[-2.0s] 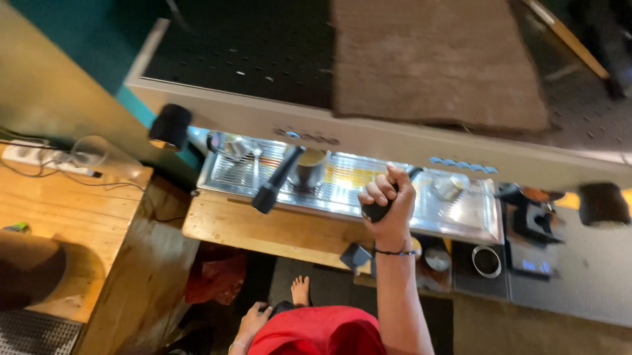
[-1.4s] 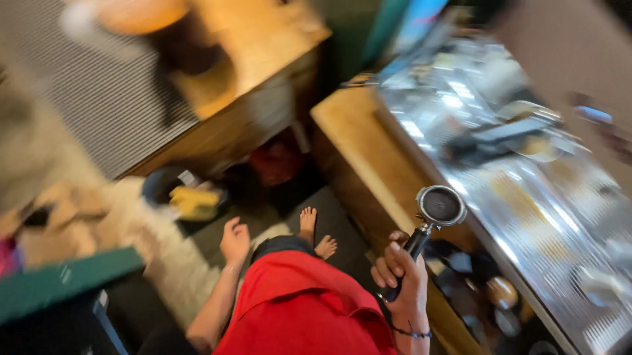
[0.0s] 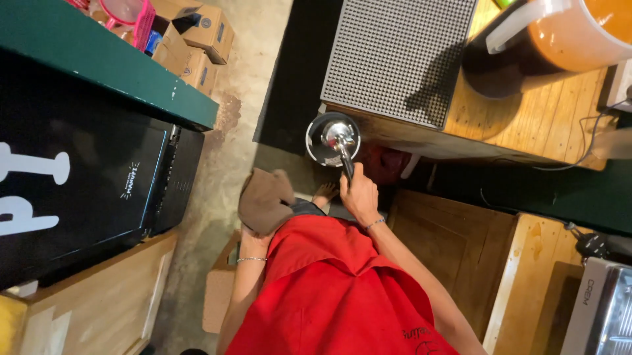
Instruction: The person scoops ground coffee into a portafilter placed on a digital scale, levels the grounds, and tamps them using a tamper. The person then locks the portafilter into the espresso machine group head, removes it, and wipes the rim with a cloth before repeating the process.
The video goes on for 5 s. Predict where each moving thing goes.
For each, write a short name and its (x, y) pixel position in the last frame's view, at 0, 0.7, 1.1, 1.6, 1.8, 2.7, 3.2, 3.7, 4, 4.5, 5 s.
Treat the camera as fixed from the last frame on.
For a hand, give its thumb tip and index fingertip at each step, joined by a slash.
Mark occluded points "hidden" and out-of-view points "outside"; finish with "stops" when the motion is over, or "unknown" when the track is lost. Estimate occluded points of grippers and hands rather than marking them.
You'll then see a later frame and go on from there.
steel portafilter with black handle: (342, 146) (340, 150) (352, 155) (368, 202) (374, 198) (401, 179) (456, 233) outside outside outside outside
brown and yellow cloth: (266, 200) (267, 176) (320, 133) (333, 164) (332, 152) (363, 156) (338, 168) (352, 187) (352, 187) hidden hidden
left hand: (236, 185)/(248, 173) (302, 176)/(295, 166) (348, 171)/(333, 157) (309, 103)/(344, 122) (281, 165)/(310, 140) (352, 169)/(356, 156) (327, 152)/(320, 151) outside outside outside outside
right hand: (345, 175)/(352, 172) (336, 177)/(339, 183) (343, 200)/(348, 198) (351, 223)/(353, 219) (354, 226)/(365, 234) (374, 226)/(390, 228) (414, 286)/(421, 273) outside outside outside outside

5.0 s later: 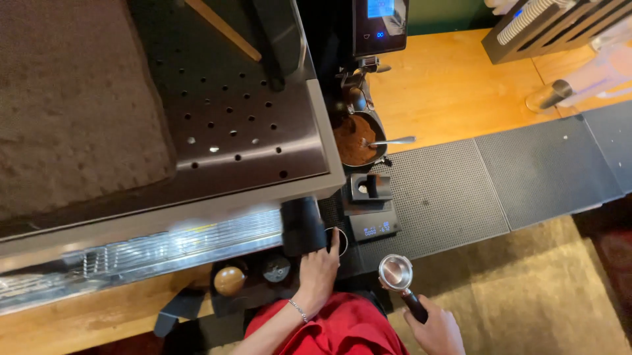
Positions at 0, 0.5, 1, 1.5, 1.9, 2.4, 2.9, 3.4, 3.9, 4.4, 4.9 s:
steel portafilter with black handle: (403, 286) (419, 252) (408, 218) (381, 191) (387, 189) (392, 189) stops
black dosing ring with silver rim: (335, 242) (377, 249) (411, 209) (366, 190) (372, 189) stops
metal spoon: (388, 142) (388, 142) (388, 142) (388, 142) (388, 142) (387, 132) (384, 124) (384, 126) (403, 133) (397, 167) (411, 174)
left hand: (332, 261)/(334, 233) (386, 263)/(360, 233) (424, 239)/(393, 207) (396, 258)/(403, 233) (400, 253)/(406, 231) (354, 161)/(348, 145) (348, 138)/(334, 140) (344, 144)/(333, 140) (341, 153)/(330, 145) stops
right hand: (405, 316)/(415, 316) (438, 270)/(445, 264) (423, 232)/(429, 226) (400, 199)/(398, 192) (404, 198)/(398, 178) (389, 132)/(384, 128) (391, 120)/(387, 119) (391, 117)/(388, 118) (411, 121)/(408, 121) (404, 159)/(397, 155) (427, 173)/(424, 174)

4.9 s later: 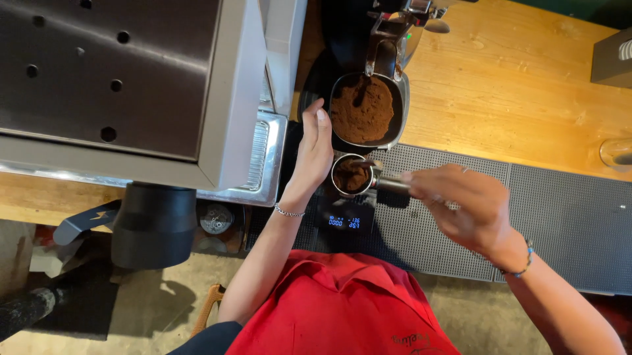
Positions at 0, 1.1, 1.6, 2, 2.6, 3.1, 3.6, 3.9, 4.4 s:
metal spoon: (395, 177) (402, 166) (420, 117) (425, 112) (422, 116) (438, 123) (416, 162) (417, 130) (439, 148)
left hand: (321, 113)/(322, 101) (317, 117)/(317, 102) (319, 118)/(319, 105) (316, 120)/(317, 105) (318, 123)/(319, 110) (313, 126)/(315, 113) (313, 130)/(314, 114) (311, 133)/(314, 116) (306, 135)/(308, 121)
right hand: (415, 186)/(410, 186) (426, 159)/(419, 155) (447, 119)/(442, 112) (448, 109)/(441, 103) (446, 113)/(440, 107) (464, 118)/(456, 117) (445, 161)/(439, 157) (444, 124)/(437, 121) (472, 139)/(466, 132)

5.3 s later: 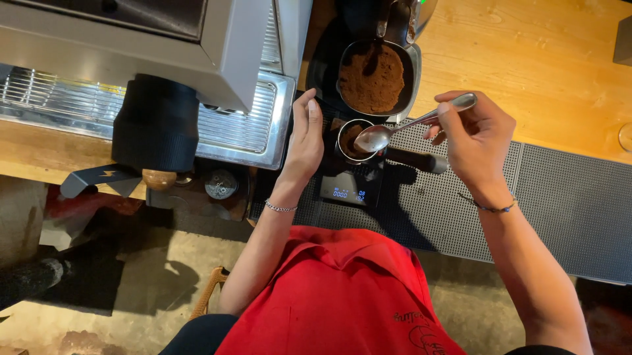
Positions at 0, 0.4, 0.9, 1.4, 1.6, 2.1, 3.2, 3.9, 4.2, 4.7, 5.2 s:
steel portafilter with black handle: (384, 152) (384, 152) (384, 152) (375, 151) (374, 159) (202, 237) (219, 235) (227, 229) (228, 229) (222, 232) (225, 234)
black dosing ring with silver rim: (357, 140) (357, 140) (357, 140) (358, 137) (361, 138) (204, 216) (239, 215) (250, 217) (268, 193) stops
metal spoon: (415, 121) (443, 79) (409, 94) stops
round black coffee distributor: (220, 184) (220, 184) (220, 184) (220, 184) (220, 184) (220, 184) (220, 184) (220, 184) (220, 184) (207, 193) (204, 219)
left hand: (311, 98)/(315, 85) (314, 105)/(317, 90) (311, 113)/(314, 96) (294, 210)/(309, 206) (253, 229)/(265, 227) (189, 265)/(201, 259) (242, 276)/(244, 278) (236, 266)/(242, 264) (239, 266)/(245, 265) (234, 270)/(238, 272) (239, 268)/(242, 272)
right hand: (444, 103)/(438, 101) (474, 66)/(469, 67) (445, 126)/(455, 112) (394, 176)/(407, 178) (378, 182)/(387, 186) (214, 247)/(214, 259) (207, 240)/(223, 244) (214, 233)/(248, 204) (211, 192)/(235, 166) (206, 215)/(205, 176) (226, 231)/(192, 218)

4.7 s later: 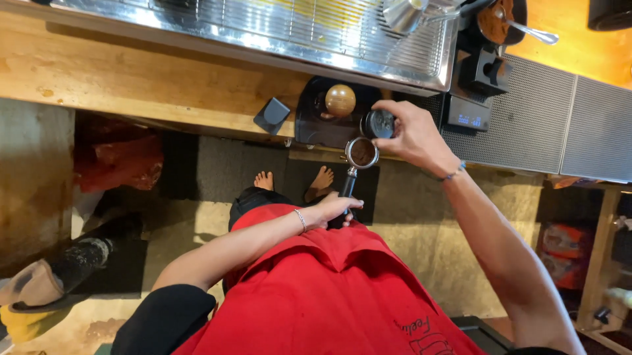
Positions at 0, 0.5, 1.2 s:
round black coffee distributor: (379, 124) (364, 153) (366, 149)
right hand: (375, 146)/(372, 109) (382, 163)/(353, 152) (364, 113)/(393, 119)

